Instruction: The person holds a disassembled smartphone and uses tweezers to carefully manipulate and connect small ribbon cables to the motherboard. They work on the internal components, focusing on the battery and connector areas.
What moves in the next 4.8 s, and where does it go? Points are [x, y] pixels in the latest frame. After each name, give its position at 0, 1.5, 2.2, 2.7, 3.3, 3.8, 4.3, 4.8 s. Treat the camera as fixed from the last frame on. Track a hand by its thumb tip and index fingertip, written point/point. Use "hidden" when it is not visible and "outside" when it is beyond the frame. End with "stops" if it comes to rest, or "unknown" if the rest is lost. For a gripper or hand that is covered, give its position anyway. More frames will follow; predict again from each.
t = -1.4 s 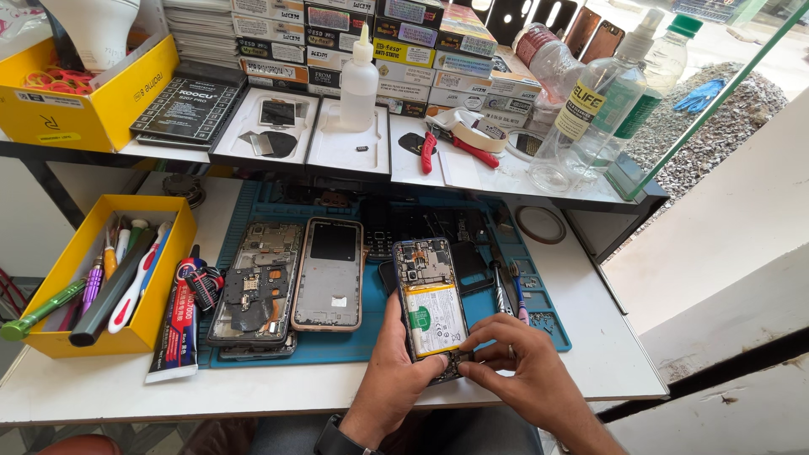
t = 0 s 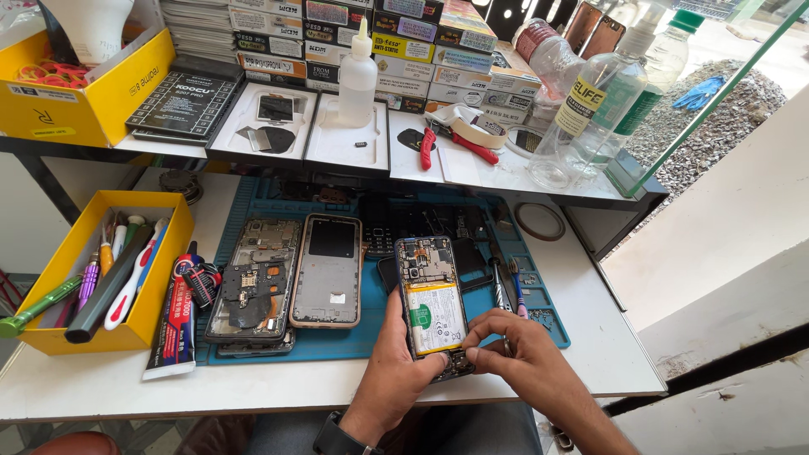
right hand: [469, 353]/[472, 353] [466, 355]/[459, 340] [457, 368]/[459, 336] [454, 371]/[460, 347] [455, 373]/[461, 349] [455, 371]/[464, 348] [467, 353]/[469, 347] [464, 363]/[463, 352]

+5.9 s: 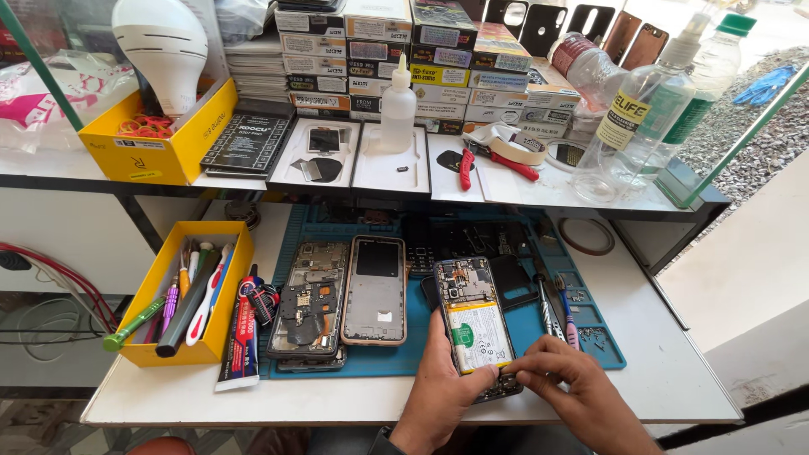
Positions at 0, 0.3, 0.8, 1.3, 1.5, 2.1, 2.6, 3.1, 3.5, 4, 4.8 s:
opened smartphone with white and yellow battery: [475, 327] [475, 325] [473, 324] [472, 326] [472, 324] [473, 327] [464, 322] [444, 313] [490, 332] [483, 328] [476, 326]
left hand: [493, 370]/[468, 304] [493, 370]/[467, 305] [491, 365]/[467, 306] [493, 368]/[467, 307] [493, 367]/[466, 304] [492, 369]/[467, 307] [484, 362]/[458, 298] [467, 354]/[443, 300] [512, 375]/[488, 315] [506, 370]/[481, 315] [503, 367]/[472, 314]
right hand: [518, 378]/[511, 374] [518, 379]/[515, 370] [515, 377]/[509, 362] [516, 378]/[509, 364] [508, 384]/[505, 353] [507, 387]/[509, 367] [501, 375]/[499, 354] [483, 374]/[475, 347] [536, 380]/[524, 372] [521, 390]/[519, 374] [510, 411]/[523, 379]

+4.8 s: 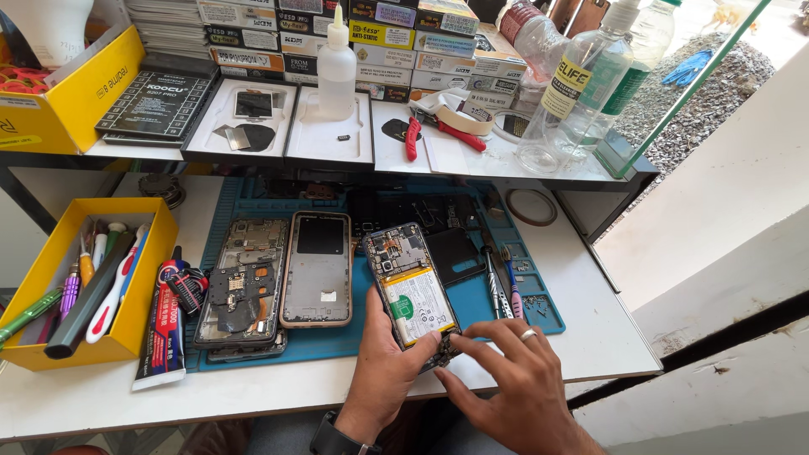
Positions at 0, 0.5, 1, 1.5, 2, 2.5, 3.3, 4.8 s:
right hand: [444, 376]/[457, 344] [442, 371]/[458, 346] [442, 374]/[456, 329] [445, 377]/[457, 336] [446, 375]/[455, 333] [442, 368]/[449, 326] [448, 363]/[448, 330] [495, 318]/[492, 297]

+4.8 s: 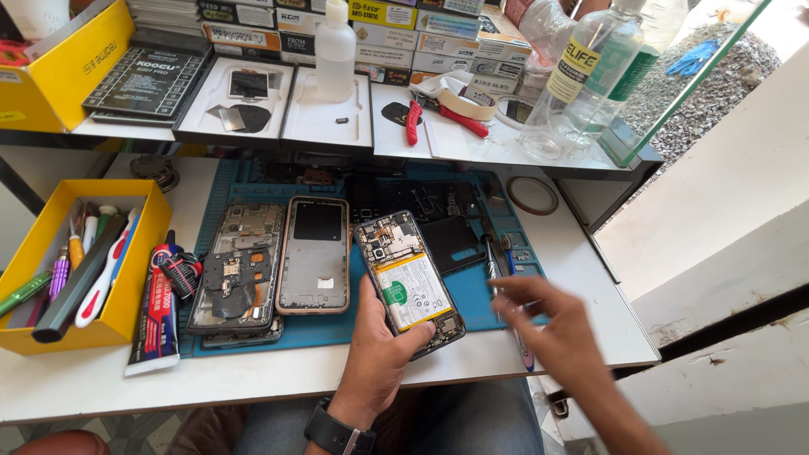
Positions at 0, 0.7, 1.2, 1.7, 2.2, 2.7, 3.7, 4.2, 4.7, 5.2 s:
metal tweezers: [498, 286] [517, 287] [545, 317] [508, 365] [501, 371] [499, 374] [498, 358] [514, 348] [505, 361] [516, 360]
left hand: [430, 324]/[402, 266] [430, 329]/[405, 263] [437, 332]/[406, 262] [430, 330]/[399, 263] [431, 330]/[399, 265] [434, 329]/[398, 262] [438, 332]/[386, 262] stops
right hand: [496, 309]/[493, 288] [516, 297]/[531, 303] [522, 337]/[534, 306] [478, 359]/[482, 340] [473, 362]/[477, 347] [472, 363]/[476, 349] [472, 349]/[479, 332] [486, 345]/[490, 330] [483, 356]/[483, 341] [493, 358]/[496, 340]

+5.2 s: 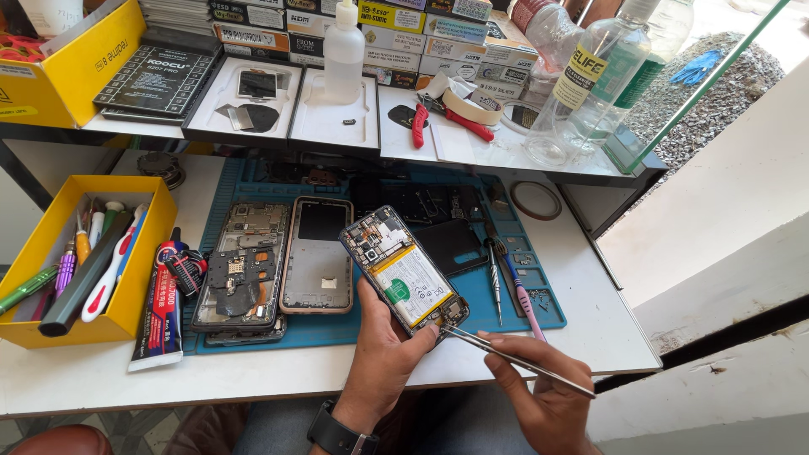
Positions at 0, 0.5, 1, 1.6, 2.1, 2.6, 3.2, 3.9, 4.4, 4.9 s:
metal tweezers: [520, 361] [531, 342] [526, 337] [530, 351] [526, 348] [527, 348] [557, 344] [503, 311] [505, 309] [495, 316]
left hand: [434, 326]/[393, 264] [436, 330]/[394, 260] [438, 327]/[396, 260] [436, 315]/[404, 266] [436, 315]/[404, 267] [450, 330]/[406, 266] [439, 332]/[397, 262] stops
right hand: [494, 359]/[498, 342] [506, 339]/[515, 327] [504, 337]/[514, 325] [509, 347]/[519, 336] [503, 346]/[511, 334] [504, 345]/[514, 333] [550, 340]/[545, 330] [462, 315]/[459, 315] [458, 320]/[461, 315] [456, 323]/[458, 312]

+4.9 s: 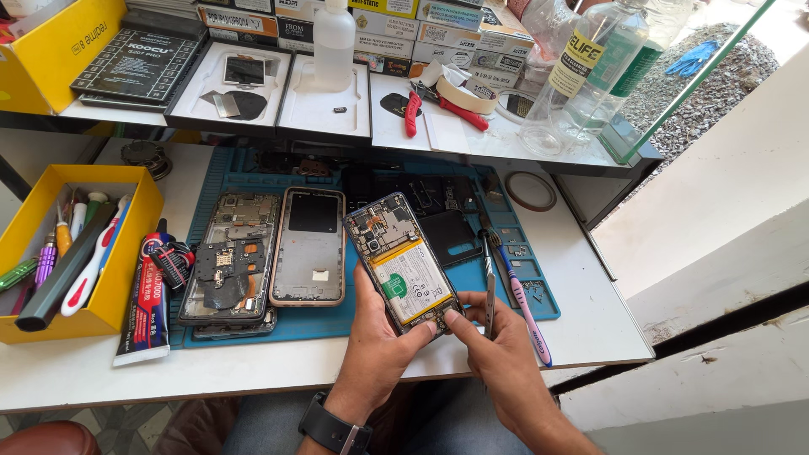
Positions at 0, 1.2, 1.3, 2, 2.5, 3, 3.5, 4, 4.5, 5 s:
left hand: [434, 323]/[389, 250] [434, 320]/[387, 250] [434, 321]/[390, 251] [436, 313]/[396, 254] [435, 313]/[394, 253] [434, 315]/[397, 258] [434, 314]/[398, 258] [432, 314]/[398, 261] stops
right hand: [449, 315]/[452, 303] [450, 310]/[454, 297] [449, 309]/[456, 297] [461, 303]/[449, 303] [453, 307]/[447, 302] [451, 309]/[445, 311] [447, 312]/[447, 304] stops

